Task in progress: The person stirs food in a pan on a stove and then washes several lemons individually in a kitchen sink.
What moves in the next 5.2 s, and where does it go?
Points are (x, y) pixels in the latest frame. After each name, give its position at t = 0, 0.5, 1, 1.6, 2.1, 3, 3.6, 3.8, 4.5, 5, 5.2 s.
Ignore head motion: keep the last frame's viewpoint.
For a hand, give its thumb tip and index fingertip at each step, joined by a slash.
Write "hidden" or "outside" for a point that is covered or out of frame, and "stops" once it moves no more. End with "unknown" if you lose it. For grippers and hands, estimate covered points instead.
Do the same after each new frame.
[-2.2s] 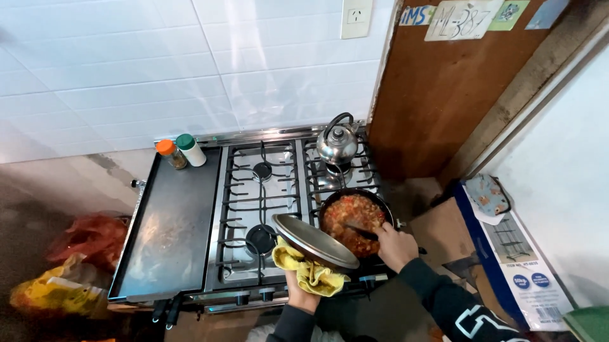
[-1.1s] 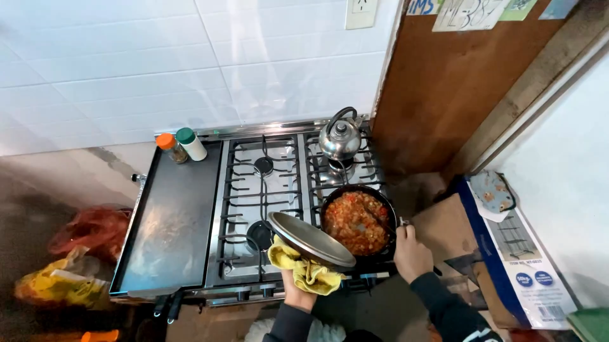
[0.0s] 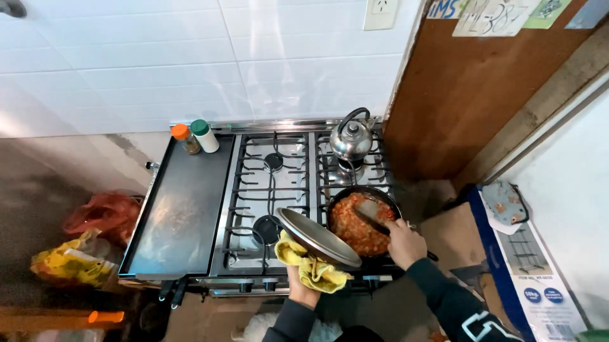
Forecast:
maroon pan lid with metal rim: (319, 238) (322, 238) (321, 235) (333, 223) (365, 213) (364, 222) (369, 215) stops
yellow cloth: (311, 267) (314, 267) (313, 263) (321, 247) (346, 220) (371, 221) (306, 268) (285, 303) (208, 268) (219, 267) (205, 266)
black spatula: (383, 228) (380, 235) (391, 241) (388, 240) (419, 248) (442, 248) (393, 241) (346, 245) (235, 235) (210, 227) (204, 229)
left hand: (291, 248)/(308, 238) (295, 248)/(311, 238) (296, 242)/(310, 233) (307, 232)/(316, 225) (346, 208)/(338, 193) (376, 225)/(373, 196) (291, 266)/(302, 258) (264, 301)/(279, 290) (193, 272)/(190, 260) (213, 254)/(213, 238) (205, 261)/(196, 242)
right hand: (393, 241)/(387, 224) (390, 248)/(389, 234) (404, 259)/(401, 246) (400, 258)/(401, 249) (421, 254)/(416, 253) (446, 253)/(439, 249) (389, 254)/(392, 236) (346, 256)/(346, 237) (241, 244)/(241, 230) (216, 235)/(216, 222) (210, 237)/(209, 223)

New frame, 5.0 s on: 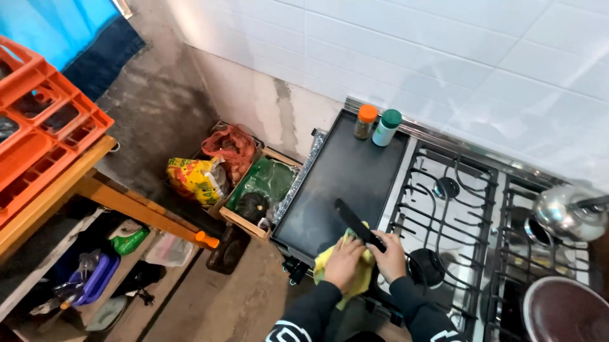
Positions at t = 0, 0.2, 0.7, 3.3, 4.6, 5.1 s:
black spatula: (365, 234) (358, 232) (341, 238) hidden hidden hidden
left hand: (357, 262)/(363, 245) (365, 277)/(360, 250) (283, 317)/(277, 305) unknown
right hand: (369, 246)/(374, 231) (363, 244)/(366, 229) (350, 250)/(351, 233) unknown

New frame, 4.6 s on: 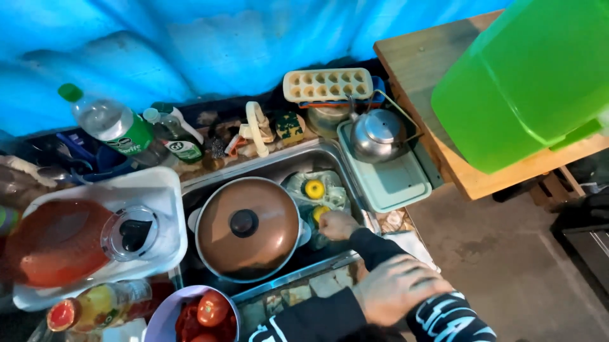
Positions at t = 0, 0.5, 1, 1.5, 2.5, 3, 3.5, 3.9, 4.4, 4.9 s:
right hand: (319, 229)/(321, 227) (305, 205)/(309, 209) (334, 283)/(332, 278) (325, 287)/(324, 278) (249, 329)/(200, 313) unknown

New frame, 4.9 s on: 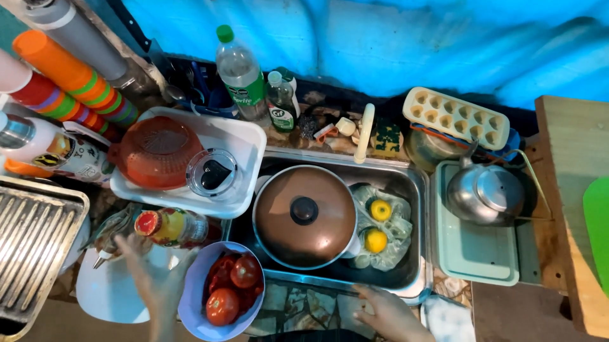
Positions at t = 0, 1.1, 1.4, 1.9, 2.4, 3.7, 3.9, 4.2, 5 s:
pot with copper-colored lid: (304, 217) (304, 217) (304, 217) (304, 217) (304, 217) (287, 215) stops
metal kettle with thin handle: (484, 194) (484, 194) (484, 194) (484, 194) (484, 194) (484, 194) (484, 194) (481, 191) (575, 122)
left hand: (191, 267)/(141, 251) (170, 290)/(148, 281) (271, 246)/(257, 226) (429, 287)/(460, 282) outside/(411, 298) (295, 212)/(272, 184) (301, 213)/(279, 185) (305, 217)/(287, 190) (307, 217)/(290, 189)
right hand: (355, 315)/(353, 283) (368, 242)/(366, 219) (363, 172)/(370, 142) (373, 172)/(360, 151) (355, 190)/(358, 193) (399, 209)/(403, 203) (487, 170)/(503, 155) (511, 168)/(520, 159) outside

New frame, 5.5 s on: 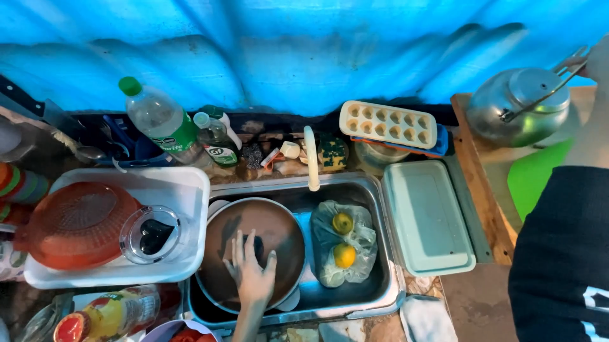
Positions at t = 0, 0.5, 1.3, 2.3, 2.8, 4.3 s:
metal kettle with thin handle: (502, 112) (516, 111) stops
yellow lemon: (343, 223) (343, 223) (342, 222) (402, 180) stops
yellow lemon: (344, 255) (344, 255) (344, 255) (345, 249) (404, 217) (411, 213)
left hand: (275, 255)/(252, 231) (277, 258)/(256, 234) (333, 286)/(334, 267) (353, 263)/(343, 236) (336, 261)/(328, 244) (292, 166)/(295, 145)

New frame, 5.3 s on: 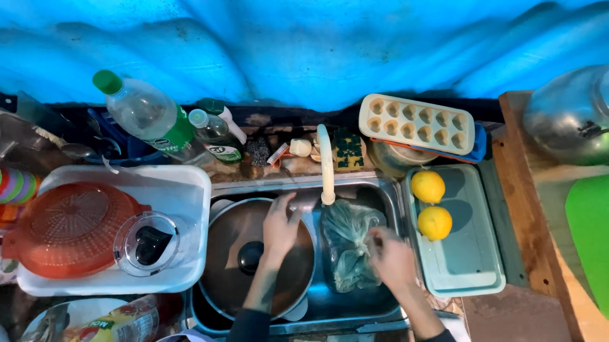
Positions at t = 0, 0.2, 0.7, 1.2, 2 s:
translucent green plastic bag: (352, 244) (352, 244) (356, 247) (382, 299) (375, 308)
left hand: (301, 208)/(293, 193) (301, 221)/(295, 207) (338, 263)/(339, 243) (378, 298)/(366, 279) outside/(368, 332)
right hand: (370, 240)/(371, 230) (379, 228)/(380, 223) (364, 275)/(370, 263) (390, 276)/(389, 273) (429, 272)/(413, 275)

